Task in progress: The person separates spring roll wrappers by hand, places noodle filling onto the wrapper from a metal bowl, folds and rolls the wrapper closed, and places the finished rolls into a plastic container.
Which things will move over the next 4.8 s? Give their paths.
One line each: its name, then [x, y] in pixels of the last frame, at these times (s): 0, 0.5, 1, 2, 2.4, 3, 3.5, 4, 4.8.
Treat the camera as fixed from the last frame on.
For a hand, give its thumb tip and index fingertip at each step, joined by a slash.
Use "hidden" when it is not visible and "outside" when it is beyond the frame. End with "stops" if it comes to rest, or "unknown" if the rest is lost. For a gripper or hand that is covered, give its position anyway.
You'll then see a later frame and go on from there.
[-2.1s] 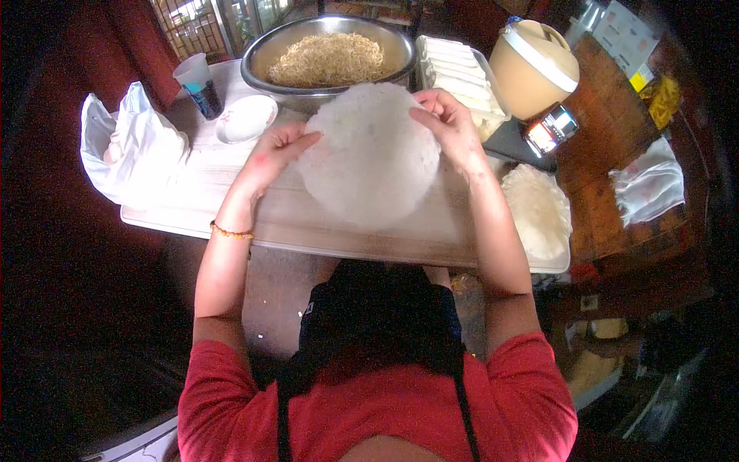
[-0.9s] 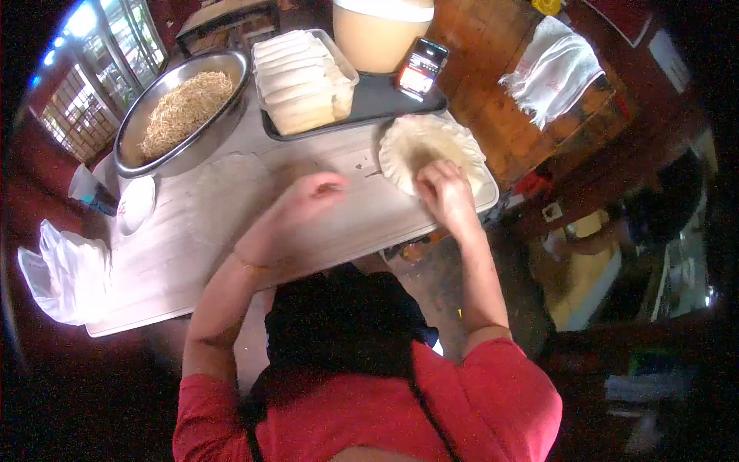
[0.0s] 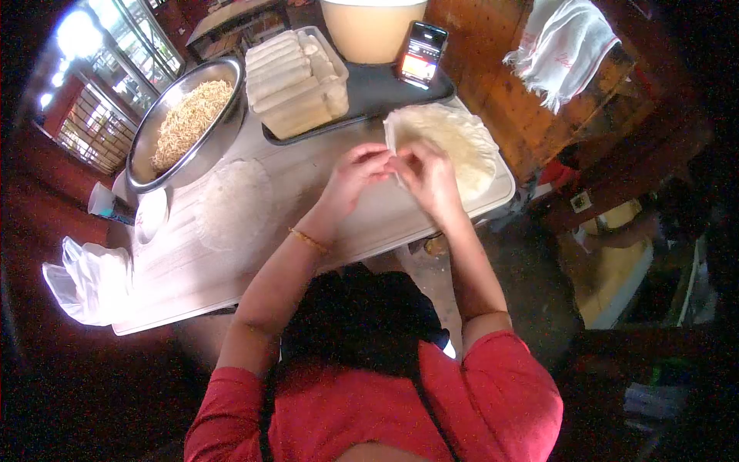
round translucent spring roll wrapper: [443, 150] [443, 148] [442, 150] [430, 119] [492, 93] [453, 72] [282, 229] [261, 244] [252, 238]
left hand: [387, 148]/[387, 147] [384, 152]/[385, 151] [396, 146]/[387, 140] [425, 170]/[419, 143] [427, 172]/[420, 143] [418, 153]/[379, 109] [230, 216]/[235, 209] [211, 242]/[214, 243] [191, 199]/[193, 196]
right hand: [394, 161]/[406, 155] [411, 147]/[410, 149] [411, 149]/[412, 153] [431, 141]/[461, 111] [521, 42]/[515, 28] [417, 21]/[394, 11] [291, 205]/[287, 195] [278, 211]/[268, 195] [178, 139]/[180, 125]

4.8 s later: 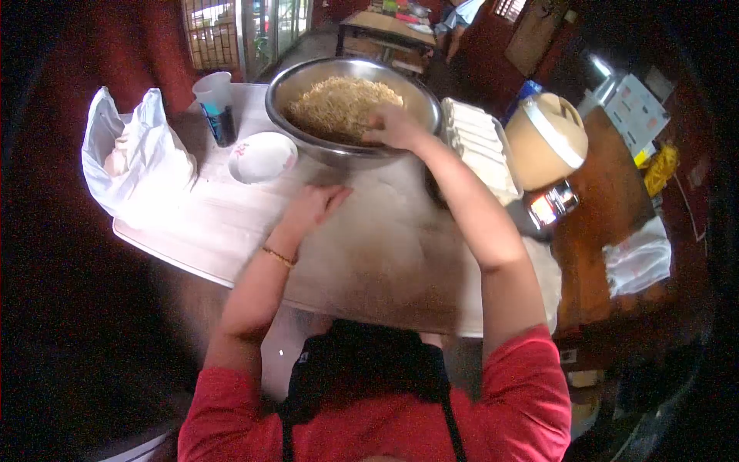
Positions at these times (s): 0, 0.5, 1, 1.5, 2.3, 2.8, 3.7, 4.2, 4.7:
handful of noodle filling: hidden hidden hidden [381, 135] [371, 122] [372, 217] [369, 240] [365, 240] [363, 242]
left hand: [345, 190]/[340, 185] [342, 186]/[330, 193] [338, 184]/[328, 188] [336, 184]/[328, 187] [334, 185]/[330, 186] [336, 189]/[331, 185] [366, 254]/[372, 223] [361, 228]/[366, 210] [333, 194]/[335, 186]
right hand: [368, 125]/[374, 112] [370, 145]/[355, 135] [371, 147]/[365, 144] [377, 136]/[366, 124] [375, 127]/[364, 112] [379, 231]/[359, 214] [380, 250]/[377, 221] [381, 247]/[376, 236] [343, 125]/[341, 119]

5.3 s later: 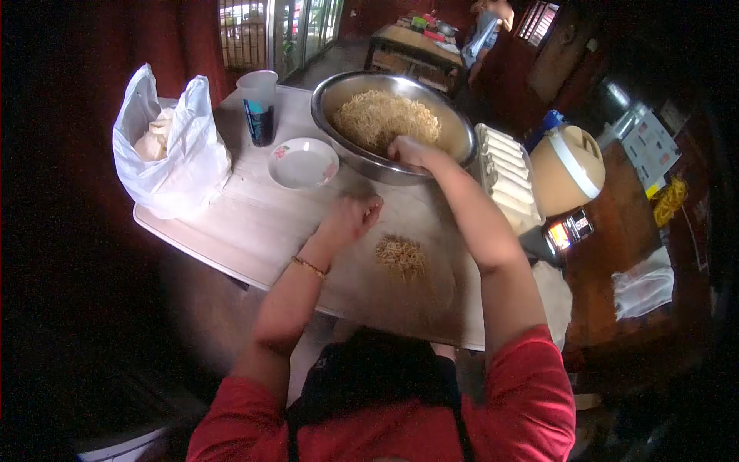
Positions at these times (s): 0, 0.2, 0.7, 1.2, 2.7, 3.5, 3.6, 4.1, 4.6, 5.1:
small pinch of noodle filling: hidden [402, 152] [423, 178] hidden hidden hidden hidden hidden hidden hidden
left hand: [377, 208]/[375, 203] [377, 206]/[373, 205] [370, 205]/[370, 198] [413, 280]/[419, 234] [400, 268]/[404, 238] [414, 271]/[419, 241] [414, 270]/[419, 242] [408, 280]/[415, 244] [355, 220]/[345, 210] [375, 213]/[372, 214]
right hand: [399, 163]/[393, 157] [400, 148]/[394, 142] [427, 177]/[425, 167] [415, 271]/[413, 241] [416, 273]/[414, 243] [427, 268]/[428, 239] [427, 268]/[426, 241] [414, 272]/[414, 244] [446, 233]/[454, 230] [442, 223]/[440, 223]

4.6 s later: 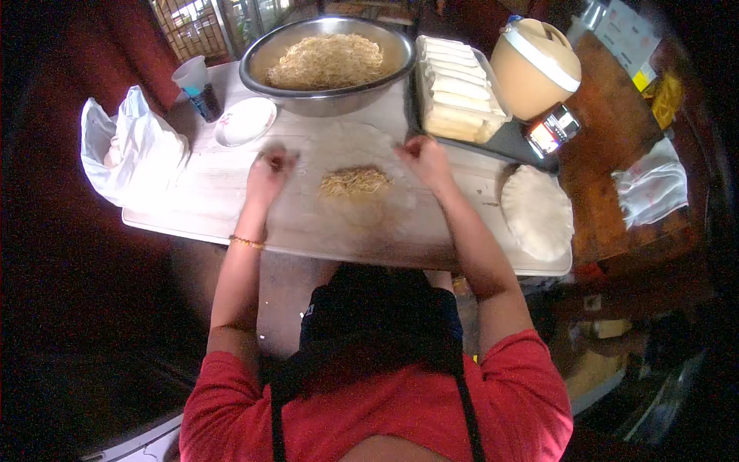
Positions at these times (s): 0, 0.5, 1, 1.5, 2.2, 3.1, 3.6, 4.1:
round translucent spring roll wrapper: [358, 204] [360, 206] [356, 206] [359, 206] [361, 205] [358, 183] [358, 182] [350, 180]
left hand: [296, 157]/[287, 151] [307, 144]/[310, 147] [308, 163]/[309, 171] [331, 186]/[331, 177] [341, 199]/[334, 185] [338, 192]/[335, 172] [336, 158]/[332, 145] [343, 179]/[329, 146]
right hand: [398, 149]/[409, 145] [387, 138]/[390, 140] [394, 153]/[389, 159] [383, 177]/[373, 165] [379, 197]/[375, 179] [369, 182]/[369, 168] [357, 157]/[361, 126] [367, 185]/[365, 159]

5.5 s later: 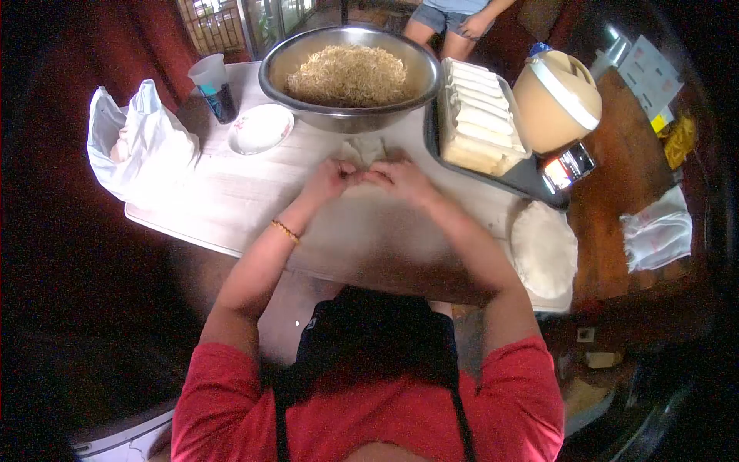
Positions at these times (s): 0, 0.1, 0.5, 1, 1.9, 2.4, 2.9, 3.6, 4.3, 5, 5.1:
round translucent spring roll wrapper: [364, 163] [364, 163] [371, 181] [368, 164] [368, 167] [366, 172] [367, 162] [365, 173] [348, 160] [250, 120] [253, 122]
left hand: [363, 173]/[352, 175] [365, 173]/[355, 176] [365, 169]/[362, 161] [368, 197]/[362, 179] [358, 180]/[360, 168] [362, 174]/[359, 166] [359, 180]/[357, 172] [370, 168]/[354, 132] [251, 195]/[241, 175] stops
right hand: [367, 175]/[370, 169] [367, 176]/[370, 171] [372, 174]/[374, 167] [376, 182]/[375, 163] [377, 182]/[369, 164] [376, 170]/[376, 163] [382, 176]/[377, 160] [366, 169]/[368, 143] [342, 169]/[356, 152] [246, 125]/[257, 113] [250, 128]/[261, 116]

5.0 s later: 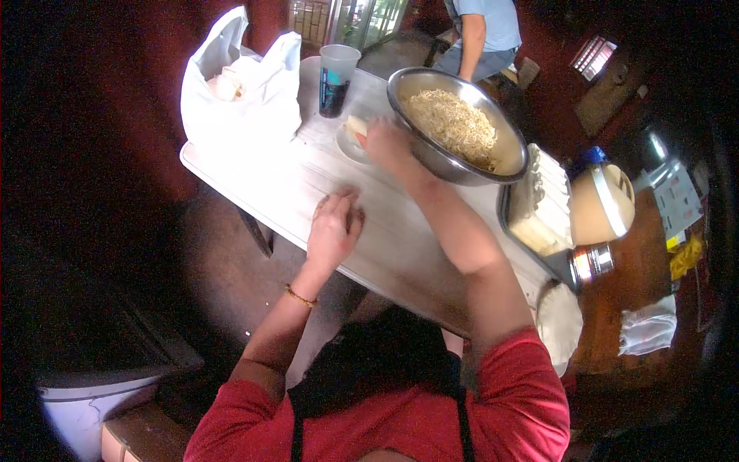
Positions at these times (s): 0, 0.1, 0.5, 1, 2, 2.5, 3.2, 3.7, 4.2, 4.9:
round translucent spring roll wrapper: [363, 129] [360, 132] [362, 133] [475, 221] [482, 304] [486, 297] [470, 340] [481, 313] [484, 288] [578, 187]
left hand: [357, 211]/[355, 194] [358, 210]/[355, 194] [360, 212]/[358, 197] [418, 259]/[428, 242] [475, 300]/[483, 284] [483, 286]/[486, 273] [476, 327]/[469, 324] [469, 318]/[482, 300] [487, 279]/[495, 255] [501, 232]/[508, 216]
right hand: [358, 133]/[372, 125] [357, 137]/[370, 130] [358, 138]/[372, 132] [479, 228]/[483, 221] [480, 312]/[498, 286] [483, 305]/[488, 285] [477, 345]/[483, 336] [495, 289]/[499, 282] [485, 304]/[489, 282] [586, 198]/[584, 192]

